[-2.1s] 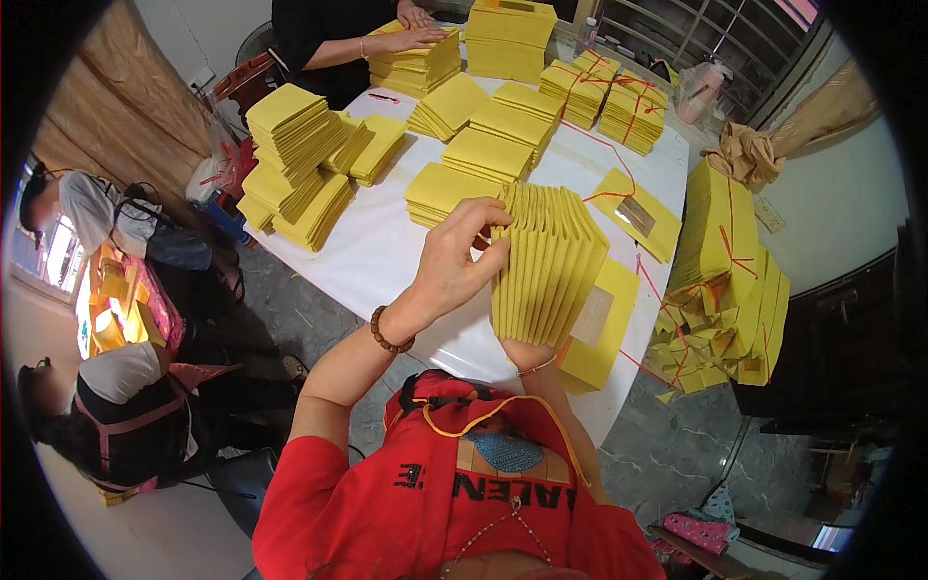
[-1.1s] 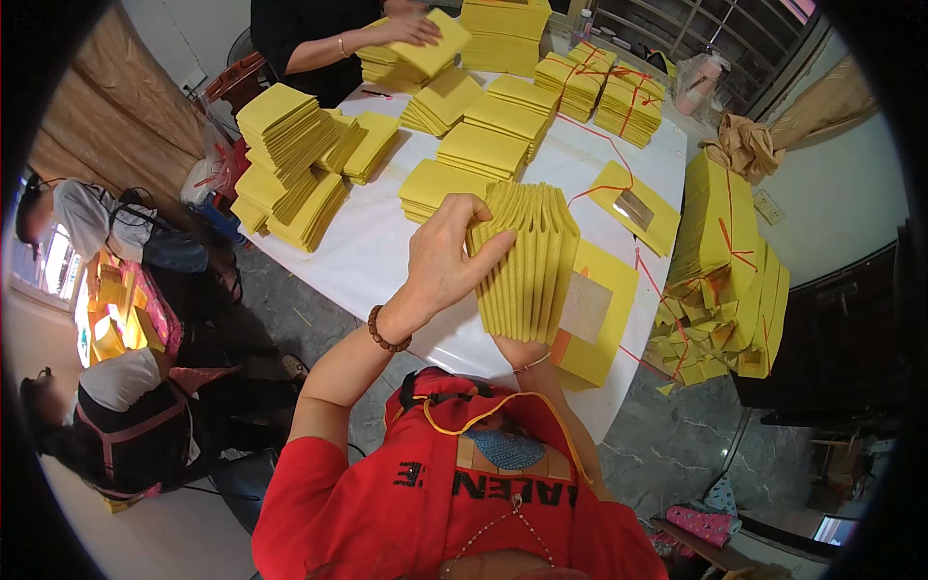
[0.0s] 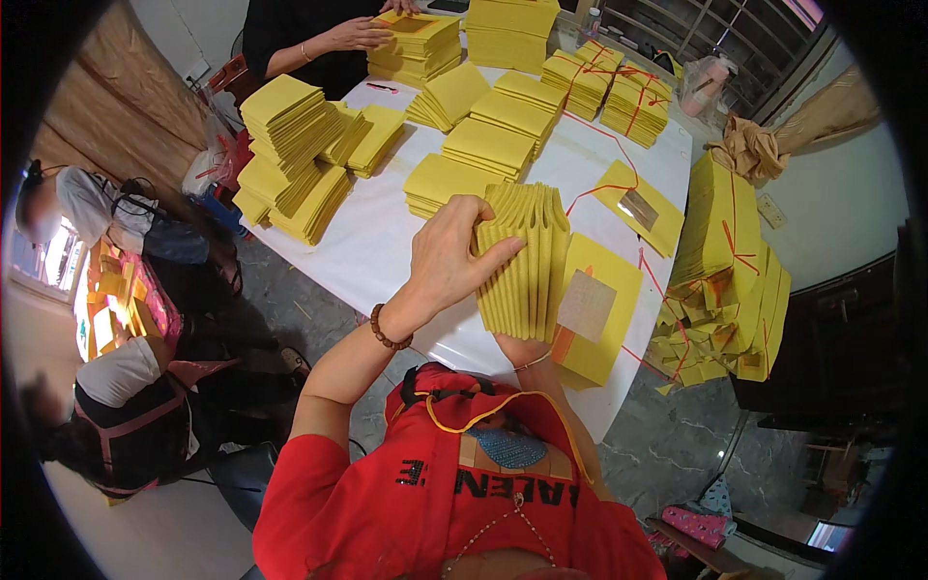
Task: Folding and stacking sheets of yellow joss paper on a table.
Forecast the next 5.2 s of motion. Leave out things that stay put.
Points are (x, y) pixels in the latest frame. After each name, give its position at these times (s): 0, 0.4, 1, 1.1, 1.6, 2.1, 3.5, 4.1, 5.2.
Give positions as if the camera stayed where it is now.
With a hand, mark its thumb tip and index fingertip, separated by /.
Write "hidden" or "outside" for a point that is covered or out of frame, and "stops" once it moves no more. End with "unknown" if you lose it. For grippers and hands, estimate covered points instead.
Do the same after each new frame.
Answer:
thick stack of folded yellow joss paper: (523, 261) (542, 261) (532, 263) (533, 263) (523, 264) (517, 262) (428, 272) (418, 238) (418, 237)
left hand: (518, 243)/(484, 221) (505, 250)/(481, 199) (487, 244)/(485, 221) (487, 242)/(482, 222) (490, 242)/(473, 225) (495, 242)/(468, 225) (386, 284)/(378, 233) (374, 249)/(381, 227) (337, 312)/(343, 292)

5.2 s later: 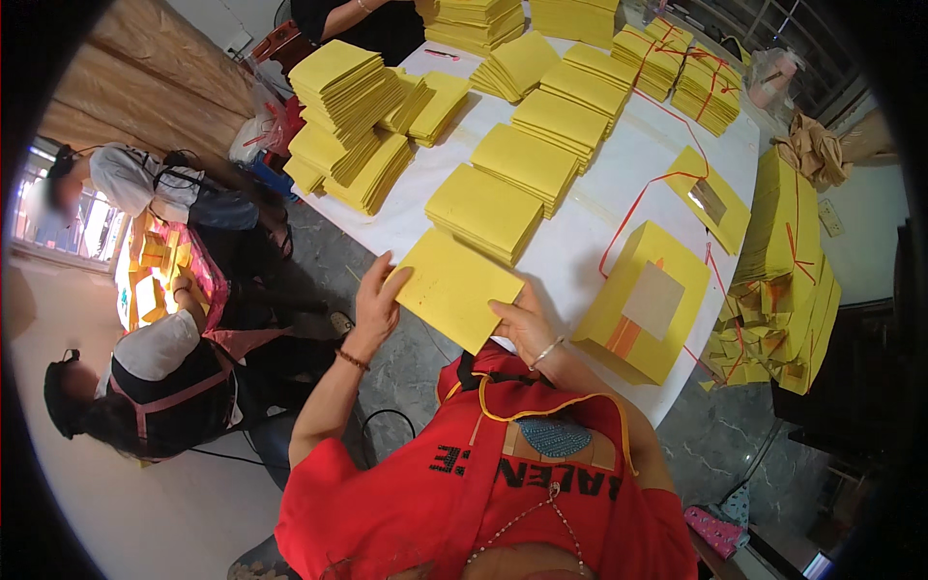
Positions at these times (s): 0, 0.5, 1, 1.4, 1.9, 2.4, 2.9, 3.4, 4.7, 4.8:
left hand: (396, 286)/(405, 267) (427, 281)/(404, 273) (426, 277)/(403, 265) (420, 278)/(392, 263) (462, 270)/(450, 243) (414, 220)/(405, 218) (472, 219)/(439, 213) (476, 218)/(430, 215) (432, 283)/(396, 276) (432, 282)/(396, 274)
right hand: (492, 302)/(498, 274) (475, 287)/(490, 266) (496, 284)/(507, 269) (500, 289)/(506, 273) (511, 277)/(508, 270) (552, 227)/(557, 227) (544, 177)/(573, 192) (541, 180)/(561, 188) (531, 241)/(556, 248) (532, 242)/(556, 248)

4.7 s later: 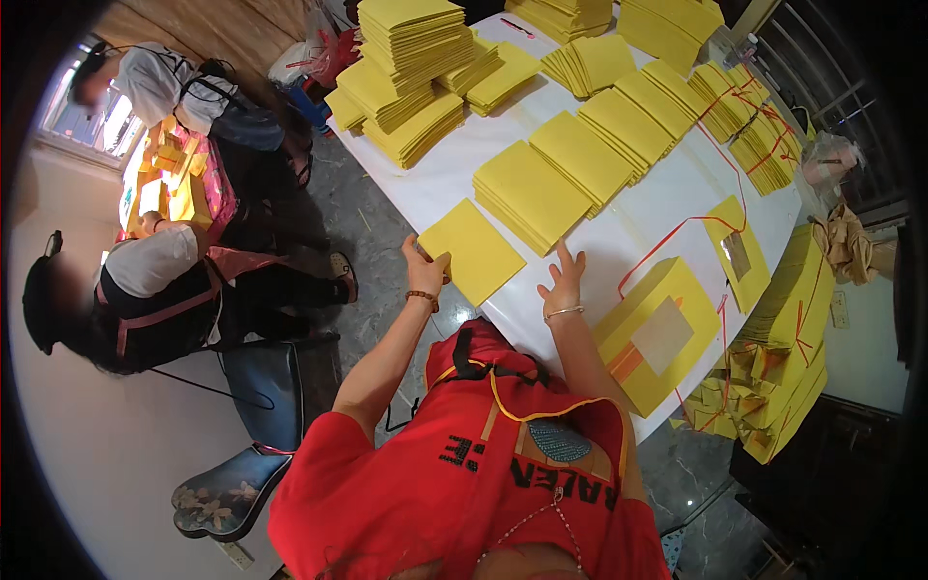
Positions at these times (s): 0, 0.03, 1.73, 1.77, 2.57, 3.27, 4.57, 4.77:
left hand: (448, 253)/(412, 236) (449, 252)/(413, 234) (615, 300)/(615, 290) (618, 304)/(618, 291) (599, 364)/(620, 355) (621, 346)/(616, 339) (618, 348)/(618, 342) (618, 356)/(616, 347)
right hand: (561, 241)/(580, 252) (563, 242)/(581, 253) (678, 382)/(665, 365) (678, 382)/(664, 365) (648, 388)/(650, 380) (665, 397)/(652, 379) (637, 389)/(653, 378) (636, 389)/(652, 378)

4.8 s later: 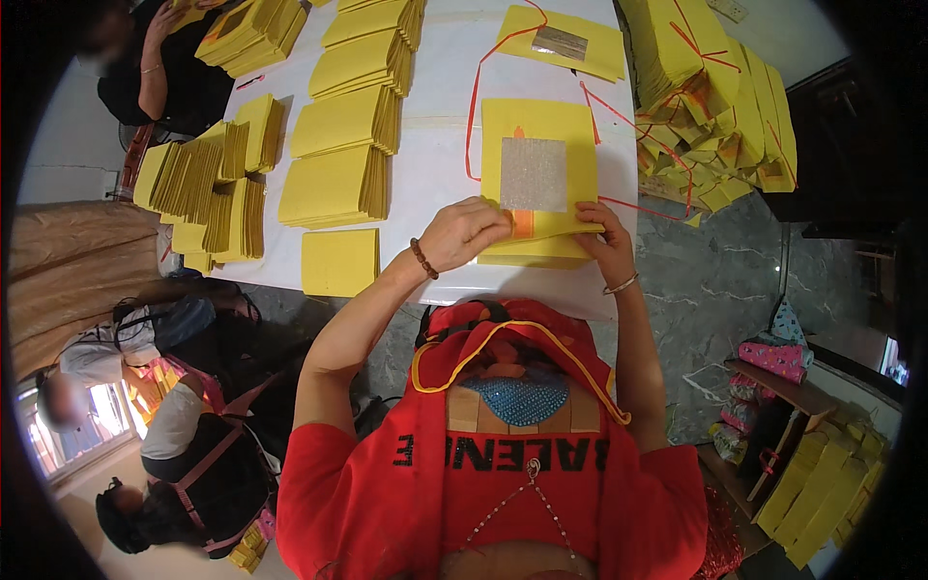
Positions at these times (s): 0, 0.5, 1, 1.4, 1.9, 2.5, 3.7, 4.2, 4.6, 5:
thin bunch of yellow joss paper sheets: (536, 174) (535, 174) (536, 172) (537, 172) (536, 172) (535, 169) (535, 191) stops
left hand: (505, 234)/(500, 227) (500, 223)/(501, 219) (500, 240)/(520, 219) (497, 260)/(516, 227) (501, 232)/(501, 223) (486, 216)/(502, 190) (484, 193)/(484, 199) (487, 195)/(478, 194) (488, 195)/(473, 186) (495, 189)/(485, 158)
right hand: (576, 238)/(580, 216) (578, 241)/(579, 215) (578, 224)/(579, 207) (579, 221)/(578, 205) (585, 228)/(584, 207) (582, 230)/(581, 215) (581, 207)/(584, 199) (579, 211)/(587, 197) stops

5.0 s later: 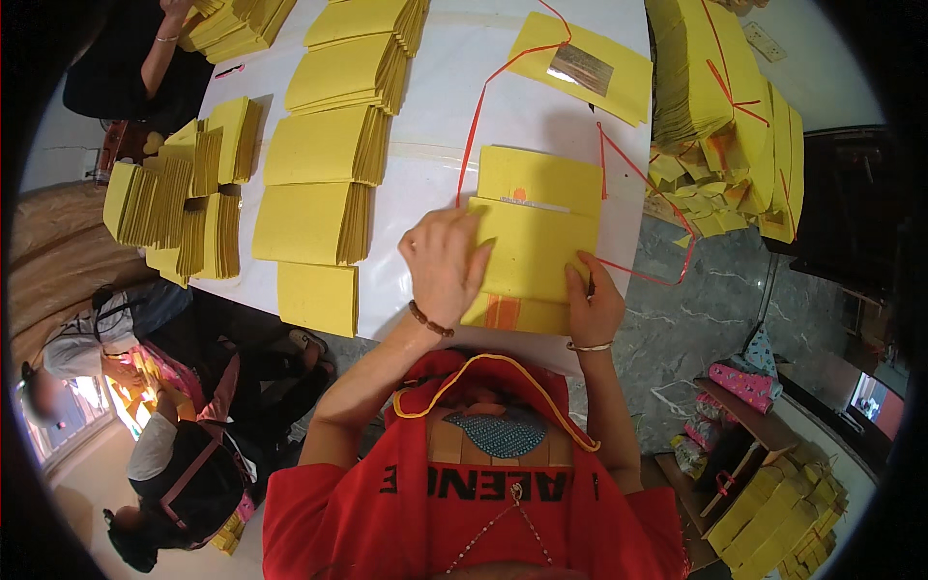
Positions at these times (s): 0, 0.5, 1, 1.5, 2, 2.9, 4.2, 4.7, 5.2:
thin bunch of yellow joss paper sheets: (531, 251) (530, 251) (530, 250) (522, 249) (530, 244) (524, 239) (535, 257) (338, 309) (328, 280)
left hand: (486, 249)/(478, 217) (538, 341)/(562, 284) (514, 291)/(536, 265) (527, 286)/(527, 231) (526, 291)/(531, 234) (491, 254)/(471, 216) (485, 257)/(470, 248) (312, 317)/(306, 298) (299, 288)/(293, 283)
right hand: (573, 271)/(584, 255) (571, 279)/(590, 252) (530, 290)/(552, 240) (520, 290)/(529, 243) (528, 269)/(543, 224) (511, 270)/(546, 205) (627, 257)/(646, 223) (590, 277)/(628, 242) (577, 269)/(602, 235)

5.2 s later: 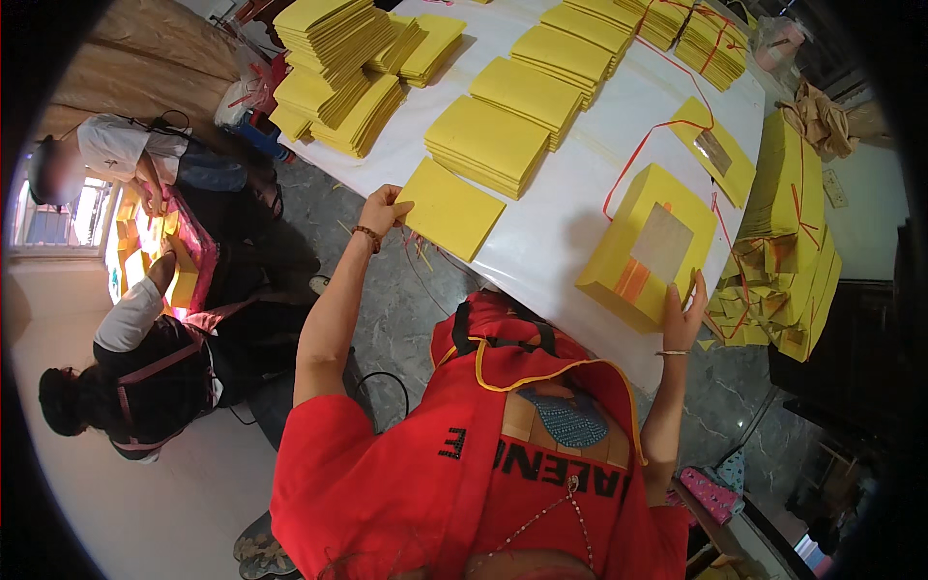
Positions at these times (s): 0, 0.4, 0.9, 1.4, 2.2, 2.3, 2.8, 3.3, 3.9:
left hand: (413, 203)/(408, 197) (441, 227)/(435, 191) (449, 264)/(466, 221) (548, 245)/(553, 222) (600, 245)/(599, 230) (614, 260)/(616, 225) (605, 303)/(622, 286) (629, 254)/(621, 253) (627, 253)/(616, 257)
right hand: (673, 288)/(698, 270) (680, 290)/(704, 273) (681, 291)/(704, 275) (675, 288)/(701, 270) (687, 298)/(682, 282) (683, 288)/(691, 274) (648, 295)/(658, 274) (690, 295)/(668, 278) (676, 299)/(672, 277)

